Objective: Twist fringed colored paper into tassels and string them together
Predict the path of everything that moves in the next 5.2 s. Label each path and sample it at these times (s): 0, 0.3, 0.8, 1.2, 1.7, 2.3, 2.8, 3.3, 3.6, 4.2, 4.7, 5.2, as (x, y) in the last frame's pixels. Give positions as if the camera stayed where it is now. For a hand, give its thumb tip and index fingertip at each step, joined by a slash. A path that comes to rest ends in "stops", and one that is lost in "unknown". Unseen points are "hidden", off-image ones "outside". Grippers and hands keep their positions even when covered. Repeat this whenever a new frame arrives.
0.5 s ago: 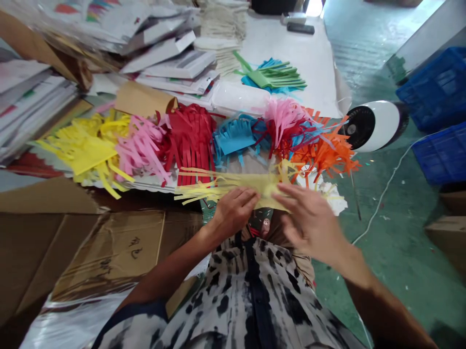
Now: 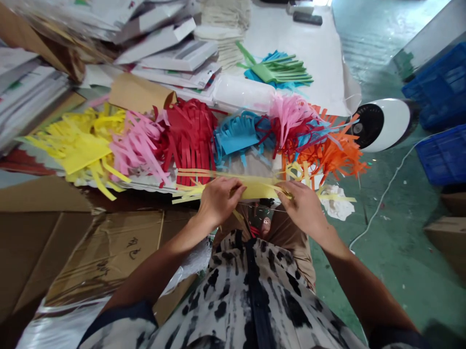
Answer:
yellow fringed paper: (256, 188) (260, 187) (260, 191) (260, 191) (258, 191) (264, 192) (259, 191) (267, 196) (266, 195) (266, 193) (266, 193) (270, 192)
left hand: (244, 187)/(241, 190) (248, 187)/(241, 190) (249, 197)/(239, 201) (245, 189)/(235, 198) (240, 186)/(232, 192) (266, 217)/(272, 201) (246, 203)/(253, 195) (261, 212)/(268, 203) (255, 204)/(260, 202) (254, 193)/(249, 196) (253, 187)/(244, 193) (260, 198)/(268, 199)
right hand: (278, 191)/(273, 190) (282, 192)/(277, 186) (278, 190)/(278, 191) (279, 188)/(281, 191) (279, 190)/(280, 192) (311, 185)/(307, 182) (267, 212)/(267, 192) (275, 210)/(268, 197) (281, 209)/(276, 204) (280, 196)/(286, 199) (280, 192)/(286, 198) (282, 204)/(270, 199)

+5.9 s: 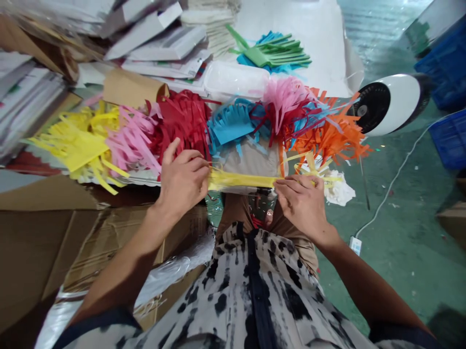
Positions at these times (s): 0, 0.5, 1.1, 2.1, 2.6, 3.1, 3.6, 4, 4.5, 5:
yellow fringed paper: (255, 180) (269, 181) (266, 179) (263, 179) (270, 180) (267, 178) (266, 178) (267, 176) (265, 194) (258, 218)
left hand: (212, 178)/(216, 183) (262, 186)/(262, 186) (256, 182)/(254, 183) (236, 181)/(246, 183) (261, 182)/(261, 183) (260, 177)/(255, 176) (254, 174)/(248, 176) (257, 180)/(266, 178) (259, 202)/(266, 198) (269, 214)/(265, 214)
right hand: (280, 190)/(273, 186) (276, 187)/(275, 184) (281, 182)/(281, 183) (286, 190)/(274, 185) (286, 187)/(280, 186) (279, 178)/(281, 181) (281, 178)/(283, 181) (279, 180)/(273, 177) (272, 199)/(266, 193) (278, 197)/(270, 201)

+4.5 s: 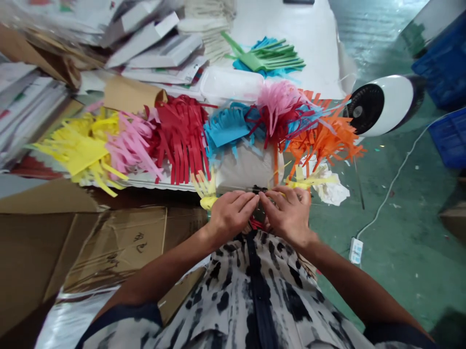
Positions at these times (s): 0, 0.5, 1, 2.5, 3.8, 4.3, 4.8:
yellow fringed paper: (260, 195) (252, 205) (248, 196) (225, 198) (235, 196) (238, 202) (241, 198)
left hand: (253, 203)/(261, 199) (259, 213)/(257, 214) (244, 184)/(240, 184) (206, 159)/(210, 165) (232, 198)/(235, 199) (239, 203)/(242, 203) (242, 200)/(244, 201)
right hand: (267, 199)/(261, 195) (270, 198)/(261, 201) (244, 183)/(236, 171) (230, 89)/(231, 90) (239, 197)/(234, 191) (247, 198)/(245, 201) (247, 204)/(243, 193)

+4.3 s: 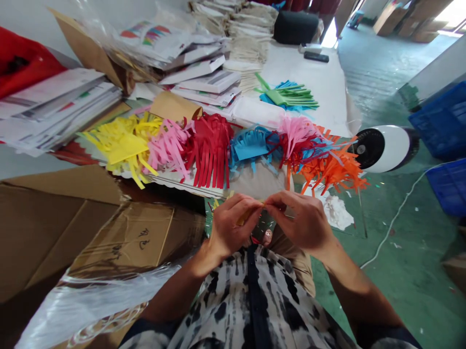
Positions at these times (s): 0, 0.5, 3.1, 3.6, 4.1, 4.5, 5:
yellow fringed paper: (248, 212) (250, 209) (294, 131) stops
yellow fringed paper: (124, 144) (124, 144) (118, 142) (95, 124) (92, 82) (260, 246) (277, 228)
left hand: (261, 209)/(264, 209) (263, 207)/(264, 209) (110, 158)/(112, 159) (65, 100)/(58, 101) outside (313, 214)/(306, 206) (269, 216)/(279, 194)

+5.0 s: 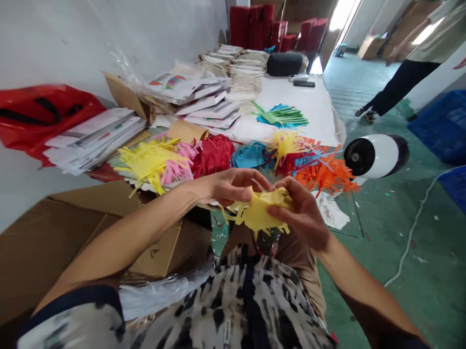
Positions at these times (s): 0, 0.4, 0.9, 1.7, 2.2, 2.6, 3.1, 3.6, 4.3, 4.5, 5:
yellow fringed paper: (262, 210) (262, 206) (272, 207) (257, 225) (266, 222) (253, 195) (254, 195) (254, 195) (259, 196) stops
left hand: (254, 199)/(268, 190) (220, 211)/(252, 194) (249, 172)/(245, 159) (261, 229)/(265, 226) (245, 235)/(255, 244) (228, 194)/(230, 196) (253, 213)/(262, 196) (246, 201)/(248, 203) (247, 195)/(244, 198) (244, 193)/(242, 196) (244, 190)/(240, 194)
right hand: (269, 212)/(278, 196) (275, 213)/(284, 197) (278, 199)/(280, 186) (269, 223)/(266, 212) (277, 207)/(282, 204) (272, 189)/(278, 186) (276, 189)/(274, 177) (273, 207)/(266, 203) (274, 197)/(275, 203) stops

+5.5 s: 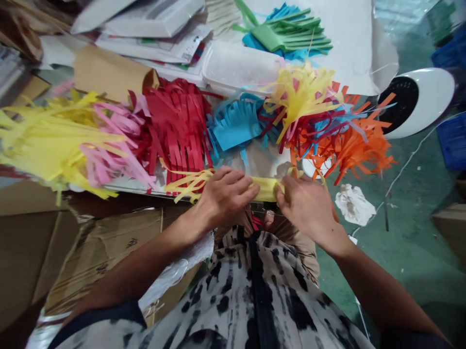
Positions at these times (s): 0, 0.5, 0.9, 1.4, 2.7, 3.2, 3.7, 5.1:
yellow fringed paper: (261, 189) (264, 191) (259, 190) (247, 195) (257, 195) (264, 195) (249, 194) (255, 204)
left hand: (247, 185)/(256, 186) (242, 198)/(266, 201) (238, 200)/(261, 202) (166, 179)/(180, 182) (238, 190)/(228, 195) (245, 193)/(256, 187) (199, 196)/(215, 197) (235, 200)/(232, 203)
right hand: (283, 188)/(286, 190) (291, 216)/(283, 205) (269, 217)/(262, 199) (275, 217)/(261, 204) (278, 194)/(287, 203) (277, 195)/(275, 193) (288, 215)/(272, 201) (277, 203)/(281, 204)

